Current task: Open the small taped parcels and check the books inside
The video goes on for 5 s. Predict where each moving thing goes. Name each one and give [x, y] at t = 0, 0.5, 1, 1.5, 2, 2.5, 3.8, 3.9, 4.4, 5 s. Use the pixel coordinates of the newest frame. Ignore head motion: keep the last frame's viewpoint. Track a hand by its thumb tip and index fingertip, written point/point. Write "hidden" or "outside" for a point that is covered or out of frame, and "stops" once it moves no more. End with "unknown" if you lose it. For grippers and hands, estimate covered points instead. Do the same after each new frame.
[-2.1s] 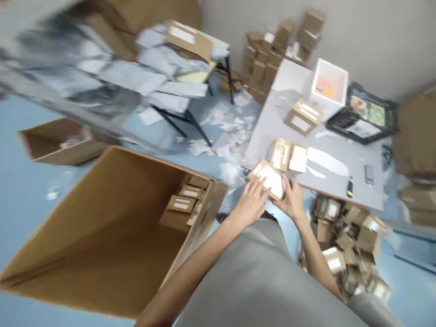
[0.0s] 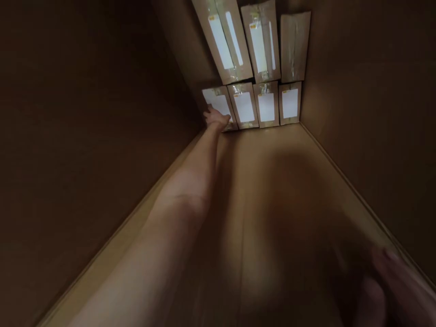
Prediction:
small parcel with centered white label: hidden hidden hidden [400, 311] [400, 311] [388, 284] [410, 312] [411, 313] outside outside
small parcel with white label and corner sticker: [219, 106] [217, 107] [201, 121] hidden outside outside outside outside outside outside
small parcel with shiny tape seam: [429, 289] [429, 289] [429, 289] [429, 289] [429, 289] [429, 289] outside outside outside outside
small parcel with large white label: [415, 299] [415, 299] [415, 299] [415, 299] [415, 299] [415, 299] outside outside outside outside
left hand: [230, 120]/[211, 110] [231, 116]/[207, 111] [215, 132]/[185, 121] unknown

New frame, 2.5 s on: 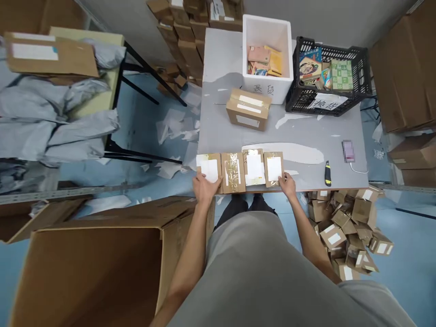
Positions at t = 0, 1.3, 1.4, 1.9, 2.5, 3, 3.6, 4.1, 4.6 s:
small parcel with centered white label: [274, 169] [272, 167] [274, 166] [299, 136] [298, 133] [296, 129] stops
small parcel with white label and corner sticker: [209, 172] [204, 171] [207, 170] [239, 134] [240, 131] [235, 130] stops
small parcel with shiny tape seam: [232, 172] [231, 171] [233, 170] [260, 137] [263, 131] [256, 126] stops
small parcel with large white label: [254, 167] [251, 166] [253, 165] [281, 133] [284, 126] [276, 124] stops
long taped cardboard parcel: [248, 109] [248, 109] [248, 109] [248, 109] [248, 109] [246, 106] [239, 90] [264, 155] [268, 172]
left hand: [220, 178]/[205, 174] [213, 178]/[207, 175] [213, 175]/[209, 174] [236, 142]/[231, 143] [235, 132]/[217, 129] [234, 106]/[222, 103] [223, 81]/[218, 76] [231, 148]/[232, 140] [244, 176]/[243, 170]
right hand: [279, 176]/[281, 173] [274, 170]/[277, 168] [276, 169]/[278, 168] [296, 139]/[296, 140] [288, 132]/[298, 128] [256, 110]/[261, 107] [259, 92]/[259, 92] [299, 144]/[296, 137] [292, 172]/[289, 166]

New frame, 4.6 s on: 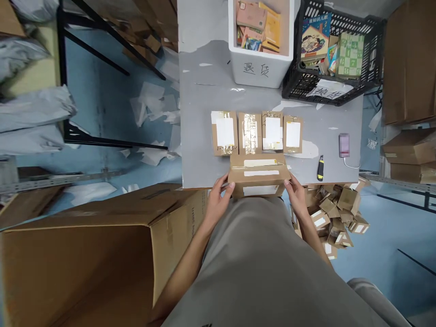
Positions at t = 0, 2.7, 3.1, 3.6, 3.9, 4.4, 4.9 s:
long taped cardboard parcel: [259, 174] [250, 168] [251, 161] stops
left hand: [233, 181]/[232, 172] [221, 143]/[225, 148] [226, 147]/[238, 150] [231, 160]/[236, 155] [231, 169]/[232, 161] [230, 171]/[229, 163] [232, 163]/[229, 155]

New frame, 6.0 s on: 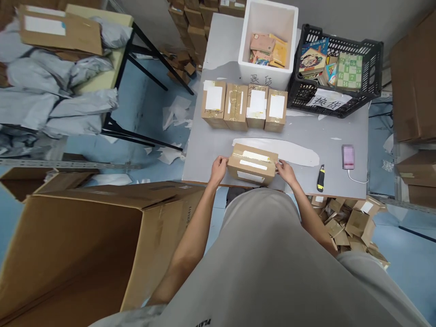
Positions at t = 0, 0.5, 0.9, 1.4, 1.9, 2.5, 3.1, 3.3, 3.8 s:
left hand: [227, 158]/[229, 159] [234, 164]/[236, 158] [243, 166]/[236, 156] [243, 167]/[235, 157] [233, 168]/[236, 169] [232, 173]/[237, 178] [225, 168]/[237, 169] [234, 167]/[234, 164] [232, 164]/[234, 166]
right hand: [273, 162]/[273, 162] [276, 161]/[271, 159] [273, 166]/[273, 158] [273, 164]/[275, 154] [281, 165]/[278, 164] [279, 176]/[276, 175] [274, 175]/[272, 169] [275, 168]/[272, 165] [274, 165]/[271, 167]

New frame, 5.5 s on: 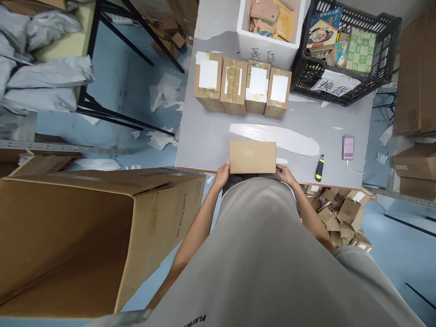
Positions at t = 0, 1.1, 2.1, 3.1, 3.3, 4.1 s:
long taped cardboard parcel: [253, 157] [249, 145] [247, 145] [262, 149] [274, 151] [259, 149]
right hand: [274, 168]/[269, 167] [270, 140]/[270, 149] [263, 159]/[266, 147] [279, 155]/[280, 155] [294, 151]/[291, 150] [261, 154]/[265, 144]

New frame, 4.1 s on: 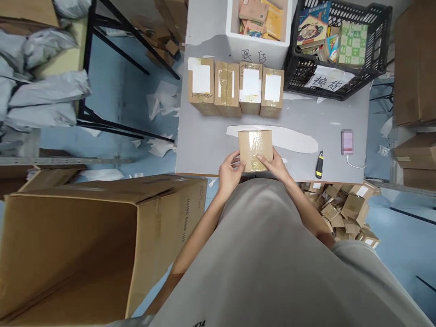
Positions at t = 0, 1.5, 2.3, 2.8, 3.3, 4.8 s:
long taped cardboard parcel: [255, 150] [256, 152] [268, 157] [278, 157] [279, 157] [232, 156]
left hand: [244, 162]/[241, 150] [237, 157]/[237, 152] [280, 177]/[276, 165] [289, 185]/[289, 173] [273, 176]/[278, 167] [209, 150]/[214, 152]
right hand: [258, 155]/[262, 144] [274, 154]/[272, 146] [282, 160]/[279, 161] unknown

